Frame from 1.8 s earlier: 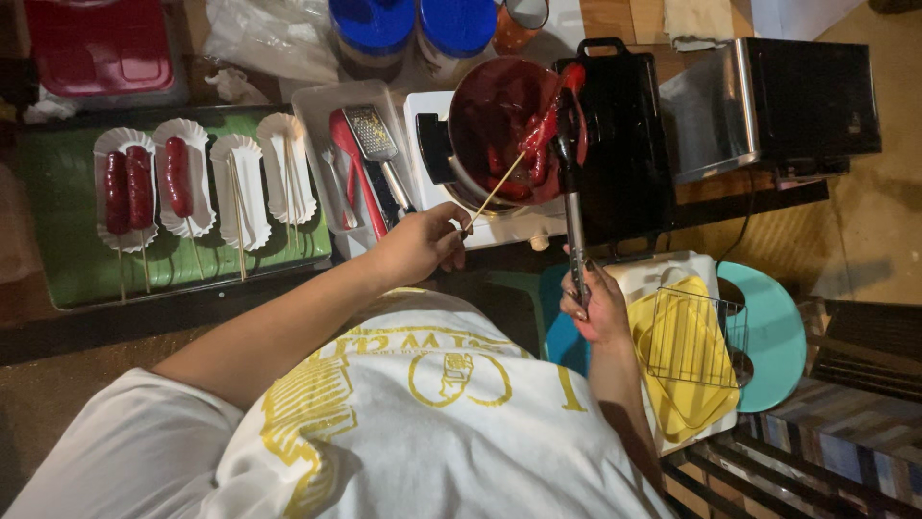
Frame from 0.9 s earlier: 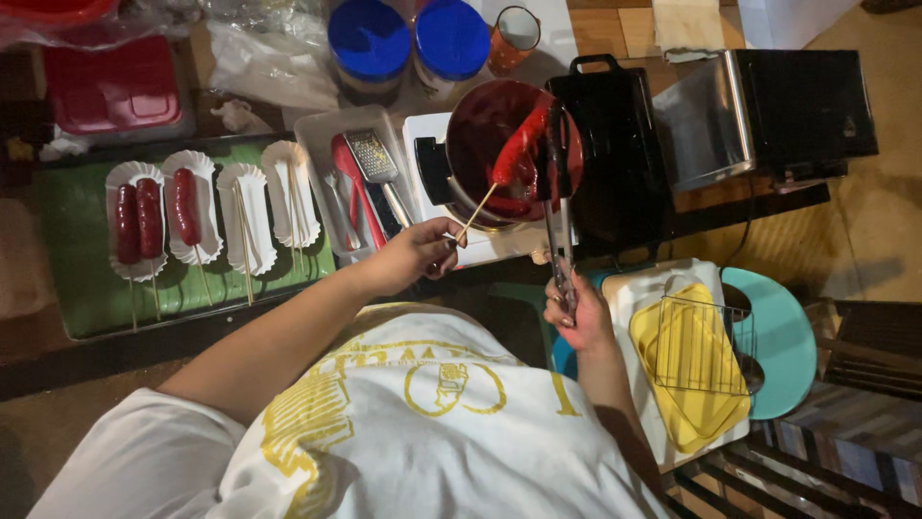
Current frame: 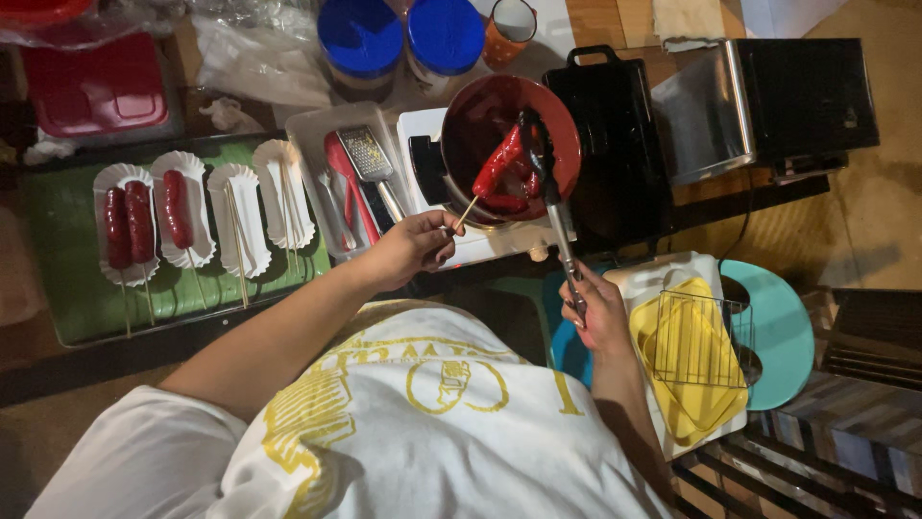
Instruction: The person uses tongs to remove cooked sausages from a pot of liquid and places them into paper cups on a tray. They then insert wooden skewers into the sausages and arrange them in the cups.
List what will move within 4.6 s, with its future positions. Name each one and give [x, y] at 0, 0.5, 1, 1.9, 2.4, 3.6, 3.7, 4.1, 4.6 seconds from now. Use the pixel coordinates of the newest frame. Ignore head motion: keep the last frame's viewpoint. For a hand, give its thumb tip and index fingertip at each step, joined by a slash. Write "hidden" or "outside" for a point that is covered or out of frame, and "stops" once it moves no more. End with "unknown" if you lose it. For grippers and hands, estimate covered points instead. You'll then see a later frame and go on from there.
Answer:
metal tongs with black tips: [555, 211] [544, 173] [494, 208] [505, 207] [490, 203] [480, 129] [479, 127] [491, 121] [543, 170]
red sausage: [501, 159] [427, 147] [407, 137] [446, 153] [422, 151] [142, 190] [145, 189] [154, 189] [154, 189]
wooden skewer: [473, 203] [404, 211] [379, 199] [411, 197] [387, 199] [136, 249] [139, 248] [158, 257] [158, 257]
left hand: [447, 236]/[458, 234] [397, 238]/[406, 236] [371, 235]/[376, 223] [380, 241]/[388, 231] [375, 228]/[383, 218] [157, 266]/[150, 262] [161, 266]/[153, 261] [156, 266]/[140, 256] [200, 250]/[197, 245]
right hand: [579, 275]/[563, 257] [573, 242]/[552, 233] [534, 264]/[513, 255] [530, 277]/[524, 256] [523, 273]/[517, 252] [511, 207]/[496, 191] [510, 207]/[495, 191] [522, 199]/[512, 186] [578, 212]/[593, 189]

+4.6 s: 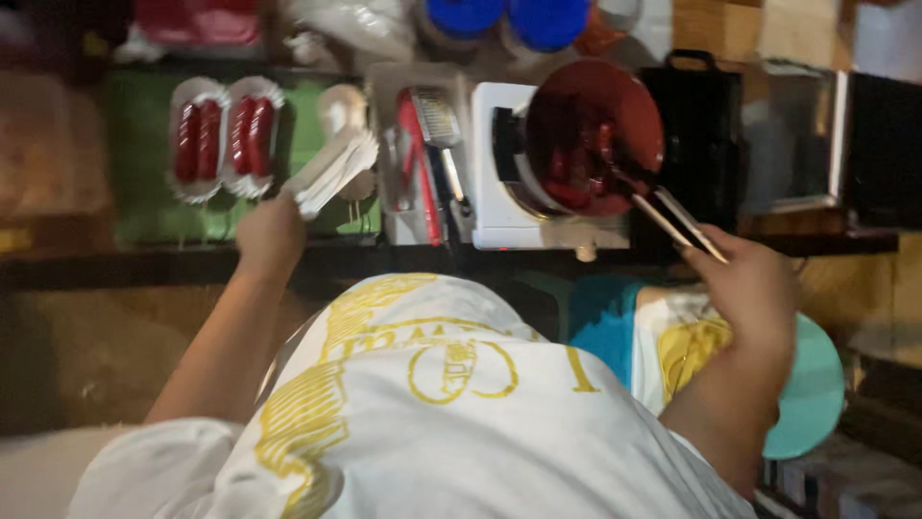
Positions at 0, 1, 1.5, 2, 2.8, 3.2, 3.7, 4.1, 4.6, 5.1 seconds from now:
metal tongs with black tips: [655, 202] [622, 207] [618, 200] [642, 208] [628, 239] [617, 237] [609, 241] [606, 244] [591, 254] [611, 238]
red sausage: hidden hidden hidden [598, 164] [601, 149] [626, 144] [625, 145] [623, 145] [611, 162] [600, 204]
wooden skewer: [317, 166] [329, 156] [297, 122] [305, 129] [416, 140] [551, 221] [569, 225] [568, 218] [563, 222] [555, 229]
white fluted paper tray: [333, 170] [340, 169] [306, 176] stops
left hand: [290, 208]/[286, 203] [318, 183]/[314, 185] [294, 170]/[291, 175] [292, 176]/[288, 184] [378, 218]/[396, 210] [500, 269]/[502, 279] [520, 272]/[522, 284] [522, 266]/[524, 278] [519, 259]/[525, 268] [496, 270]/[503, 261]
right hand: [686, 253]/[705, 232] [650, 251]/[660, 233] [645, 243]/[658, 222] [665, 258]/[680, 239] [653, 300]/[629, 289] [620, 307]/[594, 291] [611, 313]/[585, 293] [606, 316]/[583, 294] [591, 327]/[569, 302] [614, 307]/[587, 281]

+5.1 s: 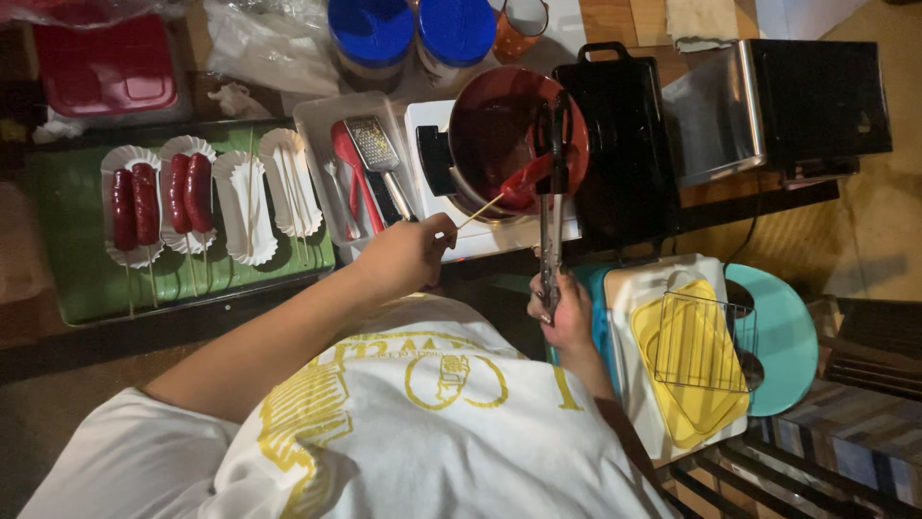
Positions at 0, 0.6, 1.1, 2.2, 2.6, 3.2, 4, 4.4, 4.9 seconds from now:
metal tongs with black tips: [552, 206] [551, 218] [551, 211] [535, 183] [564, 119] [550, 112] [564, 114] [591, 133] [563, 140]
red sausage: [532, 173] [516, 160] [503, 162] [420, 134] [211, 199] [215, 206] hidden hidden hidden
wooden skewer: [491, 203] [485, 195] [474, 195] [400, 197] [234, 248] [227, 249] hidden hidden hidden
wooden skewer: [251, 185] [251, 185] [251, 185] [251, 185] [251, 185] [251, 185] [234, 133] [226, 108] [274, 148]
left hand: [443, 253]/[448, 243] [437, 248]/[443, 238] [444, 232]/[449, 233] [389, 223]/[405, 223] [241, 269]/[251, 264] [234, 267]/[227, 262] [235, 147]/[223, 138] [219, 115]/[214, 117] [165, 110]/[177, 109]
right hand: [567, 271]/[539, 252] [573, 279]/[547, 266] [574, 280]/[562, 261] [560, 255]/[546, 246] [575, 206]/[559, 189] [562, 202]/[547, 180] [570, 200]/[560, 180] [587, 216]/[586, 193] [591, 211]/[602, 184]

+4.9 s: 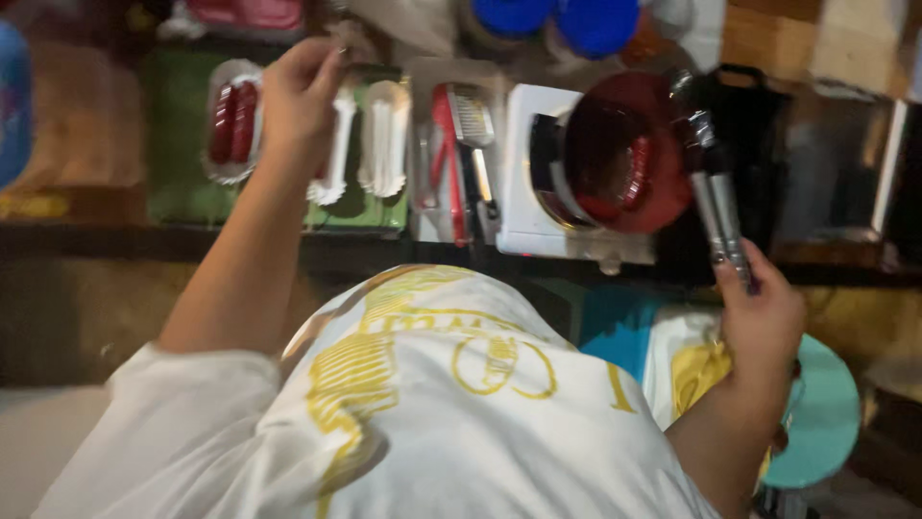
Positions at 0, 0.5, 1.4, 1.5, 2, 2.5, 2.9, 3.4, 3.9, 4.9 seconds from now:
metal tongs with black tips: [713, 185] [688, 235] [660, 247] [662, 248] [659, 251] [660, 254] [663, 253] [666, 252] [642, 253] [670, 249]
red sausage: hidden hidden [660, 164] [673, 161] [690, 157] [689, 158] [699, 159] [698, 161] [672, 165] [663, 189]
wooden skewer: [408, 113] [455, 173] [593, 217] [604, 222] [633, 232] [630, 229] [635, 231] [632, 230] [621, 220] [601, 214]
left hand: [341, 57]/[349, 58] [427, 220]/[442, 216] [543, 267]/[550, 261] [554, 270]/[560, 267] [588, 273]/[592, 274] [587, 269]/[589, 271] [585, 274]/[588, 274] [583, 274]/[588, 274] [580, 261]/[586, 260] [550, 241]/[559, 239]
right hand: [720, 266]/[739, 241] [712, 285]/[733, 264] [672, 316]/[645, 299] [665, 316]/[641, 297] [656, 317]/[630, 294] [657, 321]/[631, 296] [656, 319]/[635, 296] [655, 322]/[635, 296] [637, 324]/[618, 300] [670, 316]/[645, 302]

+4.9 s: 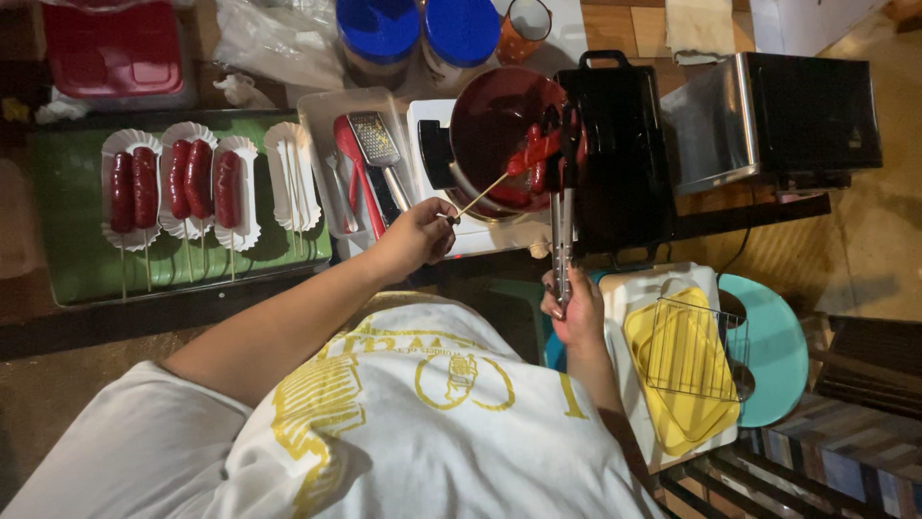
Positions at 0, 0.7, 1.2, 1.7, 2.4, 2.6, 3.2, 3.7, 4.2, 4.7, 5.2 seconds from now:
metal tongs with black tips: [563, 205] [560, 204] [572, 197] [567, 215] [578, 211] [568, 212] [559, 209] [500, 183] [535, 107] [567, 180] [560, 183]
red sausage: [539, 150] [520, 158] [524, 154] [522, 147] [526, 157] [513, 167] [498, 163] [403, 160] [200, 184] [225, 181] [235, 158]
wooden skewer: [491, 186] [482, 191] [481, 189] [482, 186] [484, 193] [478, 196] [464, 194] [393, 193] [231, 232] stops
red sausage: [537, 170] [537, 170] [537, 170] [537, 170] [537, 170] [537, 170] [537, 170] [537, 170] [537, 170] [537, 170] [494, 151]
left hand: [449, 221]/[457, 217] [450, 215]/[451, 214] [448, 217]/[450, 212] [448, 214]/[451, 212] [452, 218]/[451, 216] [450, 215]/[450, 213] [442, 216]/[448, 224] [374, 228]/[385, 235] [239, 259]/[250, 264] [236, 257]/[240, 254] [238, 236]/[207, 202]
right hand: [578, 266]/[556, 260] [576, 270]/[566, 253] [591, 267]/[574, 257] [594, 281]/[567, 268] [596, 281]/[589, 262] [590, 284]/[586, 262] [579, 283]/[575, 260] [539, 251]/[529, 230] [557, 200]/[550, 180] [599, 225]/[607, 212] [595, 233]/[604, 202]

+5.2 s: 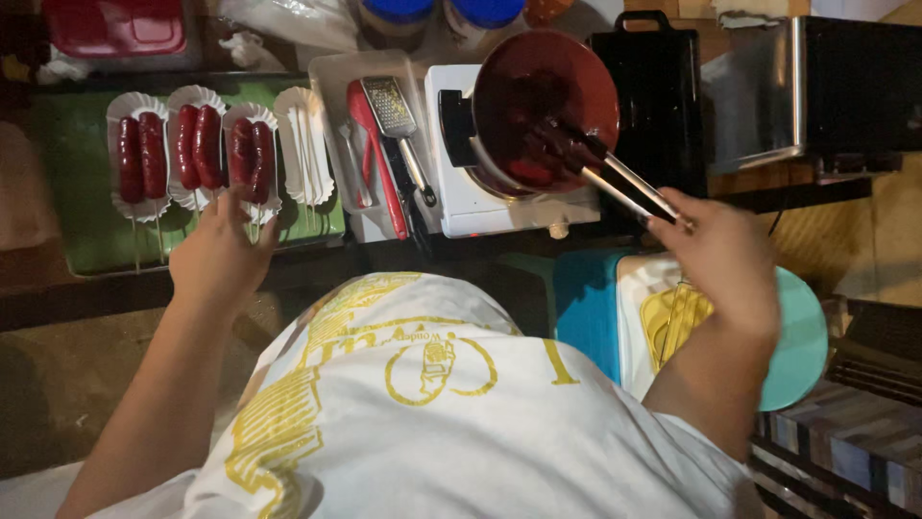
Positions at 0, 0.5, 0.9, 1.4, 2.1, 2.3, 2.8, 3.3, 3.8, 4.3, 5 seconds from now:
metal tongs with black tips: [612, 173] [644, 151] [621, 153] [571, 119] [568, 112] [577, 111] [571, 96] [552, 116] [577, 155] [560, 158] [583, 181]
cream stove knob: [558, 228] [558, 228] [558, 228] [558, 228] [508, 196] [511, 191] [504, 191] [513, 248] stops
red sausage: [557, 141] [542, 134] [555, 118] hidden hidden hidden hidden hidden hidden hidden hidden
left hand: [274, 226]/[242, 191] [313, 230]/[295, 196] [393, 268]/[395, 241] [470, 263]/[471, 253] [503, 201]/[506, 206] [494, 197]/[514, 201] [493, 189]/[500, 199] [396, 289]/[399, 286] [310, 220]/[283, 208] [287, 205]/[268, 187] [273, 203]/[258, 192]
right hand: [649, 227]/[660, 194] [682, 199]/[701, 166] [657, 191]/[672, 155] [622, 145]/[626, 122] [613, 145]/[615, 113] [619, 142]/[619, 108] [620, 134]/[626, 100] [603, 136]/[607, 108] [622, 182]/[631, 156] [601, 186]/[614, 164] [633, 204]/[629, 171]

